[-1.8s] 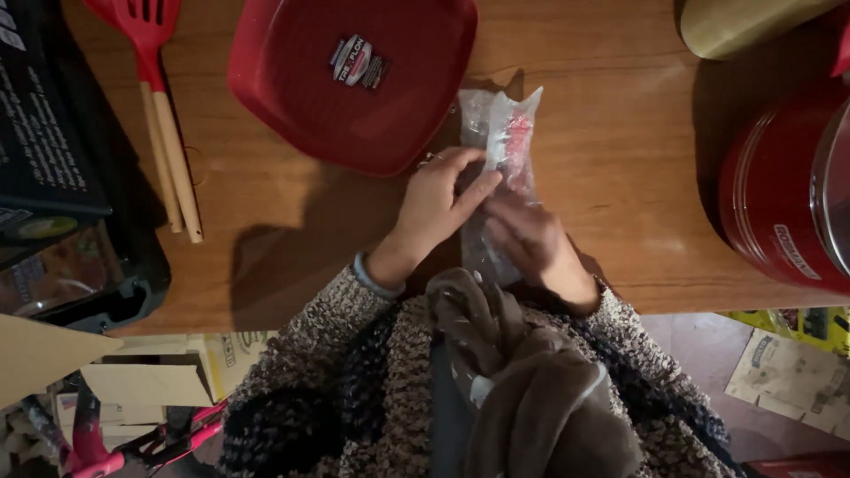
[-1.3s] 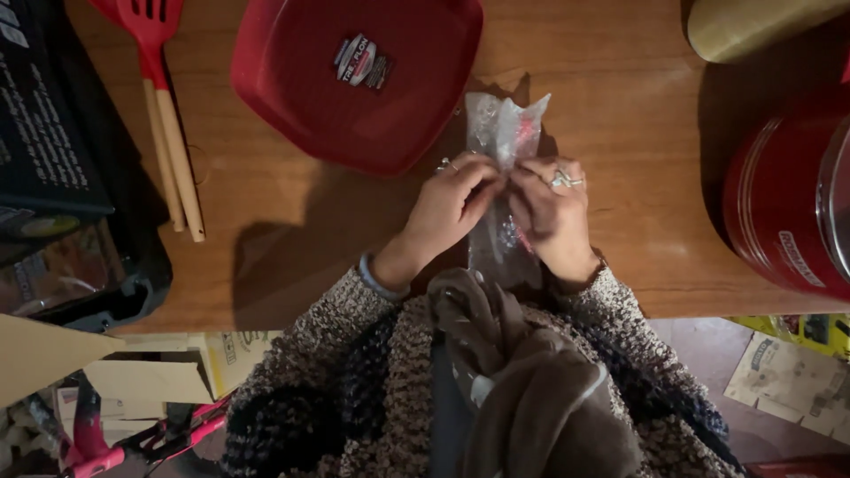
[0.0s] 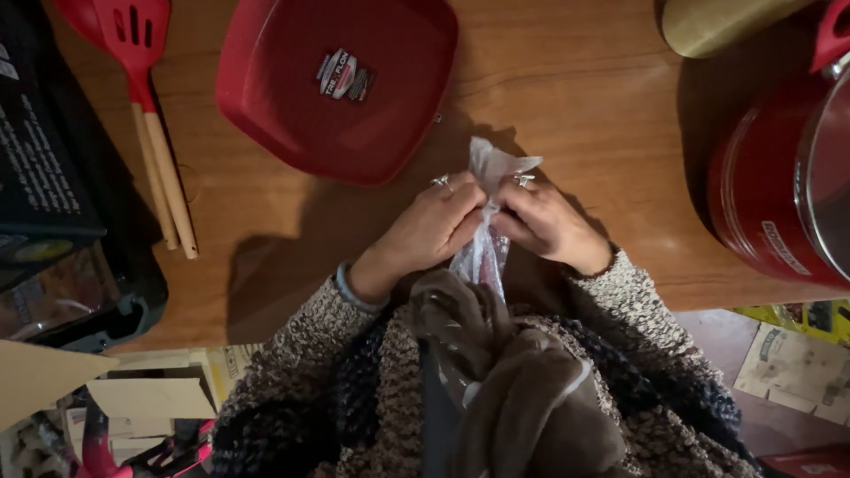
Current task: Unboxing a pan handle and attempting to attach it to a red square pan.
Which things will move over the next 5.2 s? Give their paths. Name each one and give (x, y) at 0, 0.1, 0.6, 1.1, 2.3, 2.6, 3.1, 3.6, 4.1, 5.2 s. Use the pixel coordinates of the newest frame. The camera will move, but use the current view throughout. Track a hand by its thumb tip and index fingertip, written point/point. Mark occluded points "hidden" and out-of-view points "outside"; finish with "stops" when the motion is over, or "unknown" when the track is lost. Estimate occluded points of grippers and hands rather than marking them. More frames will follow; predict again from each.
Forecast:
clear bubble wrap sleeve: (489, 212) (491, 210) (483, 202) (498, 230) (479, 215) (493, 224) (496, 264) (476, 216) (483, 188) (489, 167)
red pan handle: (490, 246) (490, 246) hidden hidden hidden hidden hidden (478, 212) (494, 185) (482, 177)
left hand: (484, 218)/(479, 204) (483, 214)/(478, 202) (485, 229)/(471, 210) (492, 298)/(470, 285) (485, 252)/(465, 224) (482, 302)/(462, 285) (456, 327)/(456, 320) (452, 219)/(438, 210) (453, 228)/(471, 212) (467, 241)/(436, 225)
right hand: (495, 226)/(501, 207) (497, 223)/(499, 202) (485, 226)/(490, 205) (507, 280)/(509, 285) (487, 243)/(486, 220) (510, 294)/(499, 275) (535, 331)/(505, 314) (527, 236)/(534, 229) (507, 239)/(491, 221) (503, 230)/(486, 209)

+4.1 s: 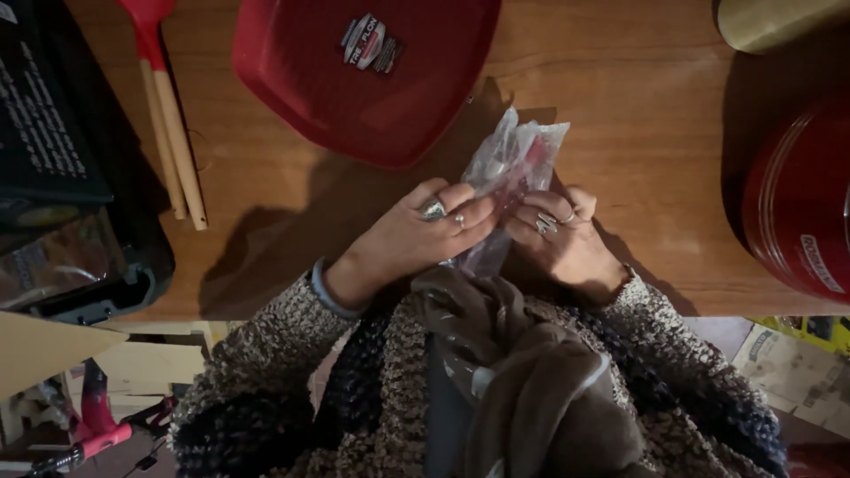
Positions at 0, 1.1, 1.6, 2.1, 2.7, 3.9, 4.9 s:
clear bubble wrap sleeve: (505, 186) (512, 165) (496, 164) (495, 174) (517, 179) (475, 187) (475, 187)
red pan handle: (513, 183) (500, 175) (511, 172) (534, 192) (585, 171) (557, 178) (526, 209)
left hand: (469, 224)/(489, 209) (481, 238)/(450, 220) (461, 232)/(456, 156) (474, 250)/(469, 170) (491, 225)/(479, 162) (523, 228)/(492, 199) (474, 220)/(482, 185)
right hand: (520, 238)/(506, 220) (517, 229)/(503, 207) (518, 223)/(484, 199) (526, 209)/(537, 187) (640, 172)/(628, 163) (595, 165)/(589, 159) (539, 238)/(543, 195)

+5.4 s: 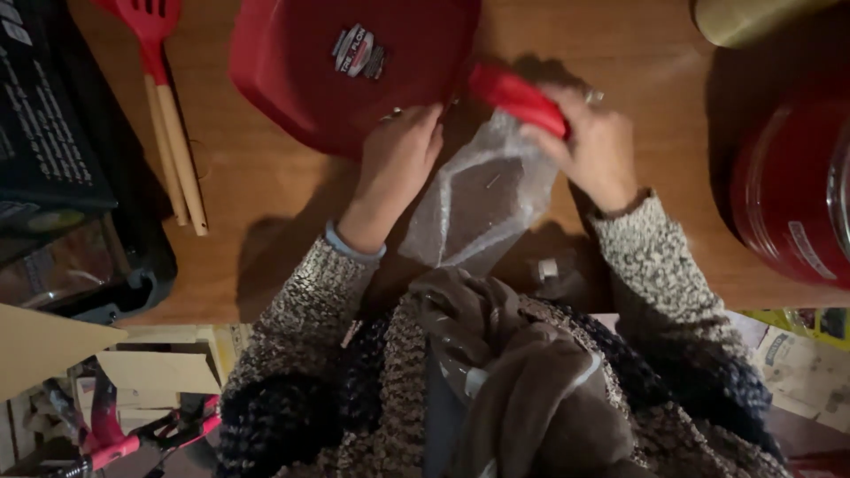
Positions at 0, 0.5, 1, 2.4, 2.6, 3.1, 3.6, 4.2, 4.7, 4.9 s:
clear bubble wrap sleeve: (483, 194) (483, 194) (483, 194) (483, 194) (483, 194) (531, 178) (536, 205) (565, 114) stops
red pan handle: (521, 101) (513, 122) (507, 122) (591, 109) (656, 163) (591, 242) (656, 181) (679, 186) (565, 216) (552, 210)
small clear bag with metal hardware: (554, 276) (554, 276) (554, 276) (554, 276) (554, 276) (565, 255) (627, 201) (641, 200) (538, 241) (502, 218)
left hand: (438, 127)/(438, 106) (448, 127)/(449, 103) (450, 136)/(449, 109) (450, 133)/(447, 110) (463, 154)/(456, 128) (504, 275)/(497, 226) (513, 246)/(498, 174) (546, 129)/(529, 78) (522, 237)/(527, 218) (484, 213)/(483, 204)
right hand: (523, 130)/(546, 87) (520, 149)/(534, 112) (522, 149)/(533, 105) (589, 141)/(624, 93) (630, 196)/(656, 175) (583, 268)/(613, 250) (625, 211)/(653, 208) (634, 212)/(664, 209) (535, 256)/(559, 223) (551, 239)/(561, 226)

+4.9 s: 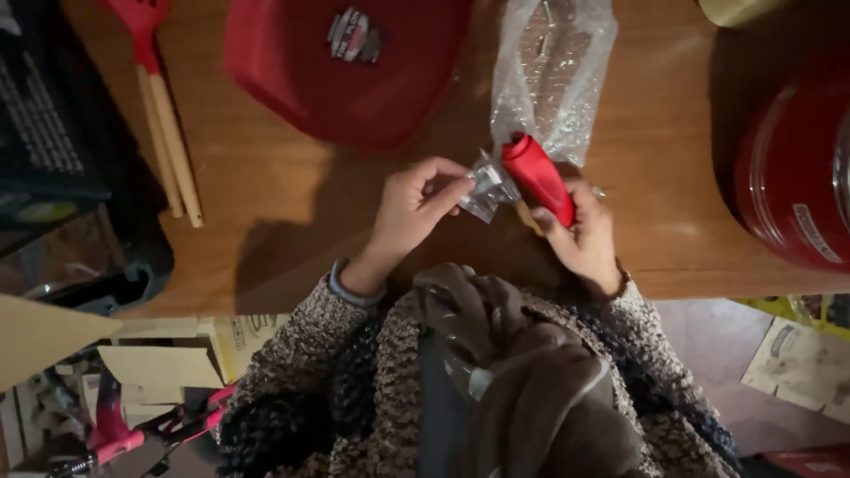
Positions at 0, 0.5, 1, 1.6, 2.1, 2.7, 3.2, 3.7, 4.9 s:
red pan handle: (539, 179) (523, 196) (525, 203) stops
small clear bag with metal hardware: (486, 187) (474, 178) (502, 209) (491, 204) (504, 200) (507, 200) (502, 205) (511, 205) (495, 214)
left hand: (469, 185)/(469, 175) (449, 180)/(449, 177) (484, 217)/(492, 197) (470, 199)/(472, 191) (491, 238)/(494, 201) (490, 215)/(484, 195) (488, 210)/(482, 194) (483, 218)/(500, 187) (479, 219)/(479, 204)
right hand: (540, 211)/(550, 197) (517, 220)/(535, 177) (532, 195)/(528, 199) (526, 194)/(546, 184) (507, 208)/(513, 198) (504, 209)/(500, 191) (513, 193)/(508, 192) (521, 196)/(518, 194) (512, 217)/(514, 206)

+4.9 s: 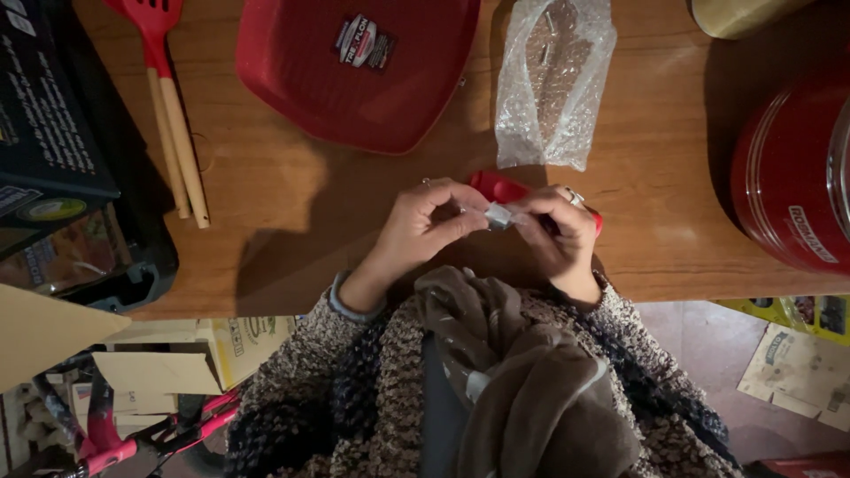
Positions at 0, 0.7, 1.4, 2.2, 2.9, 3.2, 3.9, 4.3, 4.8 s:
red pan handle: (525, 197) (525, 197) (522, 196) (577, 228) (570, 238) (553, 213) (521, 199) stops
small clear bag with metal hardware: (497, 215) (492, 204) (407, 186) (413, 193) (415, 196) (414, 194) (434, 190) (463, 193) (490, 195)
left hand: (481, 220)/(481, 205) (476, 231)/(475, 174) (410, 188)/(406, 168) (415, 197)/(409, 177) (418, 199)/(414, 179) (416, 198)/(413, 176) (431, 202)/(430, 174) (458, 196)/(456, 182) (467, 208)/(482, 189)
right hand: (514, 218)/(516, 207) (524, 219)/(518, 211) (514, 216)/(525, 174) (566, 236)/(581, 202) (557, 235)/(574, 206) (552, 229)/(562, 192) (512, 219)/(525, 179) (486, 232)/(499, 195) (496, 204)/(501, 179)

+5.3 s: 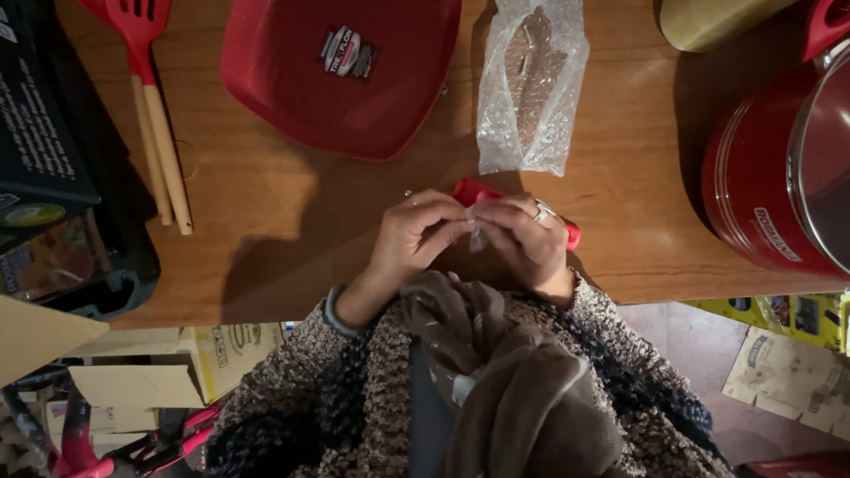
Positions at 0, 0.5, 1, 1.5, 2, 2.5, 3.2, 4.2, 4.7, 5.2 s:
small clear bag with metal hardware: (475, 226) (475, 215) (481, 220) (479, 221) (480, 235) (476, 233) (476, 252) (491, 264) (497, 256) (503, 243)
left hand: (468, 228)/(465, 217) (460, 205)/(458, 197) (477, 221)/(470, 208) (476, 215)/(472, 206) (486, 222)/(477, 215) (480, 216)/(466, 208) (479, 242)/(476, 225) (479, 264)/(470, 258) (490, 231)/(477, 233) (488, 220)/(479, 224)
right hand: (478, 220)/(481, 204) (494, 228)/(503, 218) (484, 234)/(488, 216) (488, 222)/(506, 200) (482, 236)/(493, 215) (494, 228)/(496, 221) (484, 246)/(490, 233) (502, 258)/(505, 263) (521, 226)/(516, 242) (518, 217)/(517, 231)

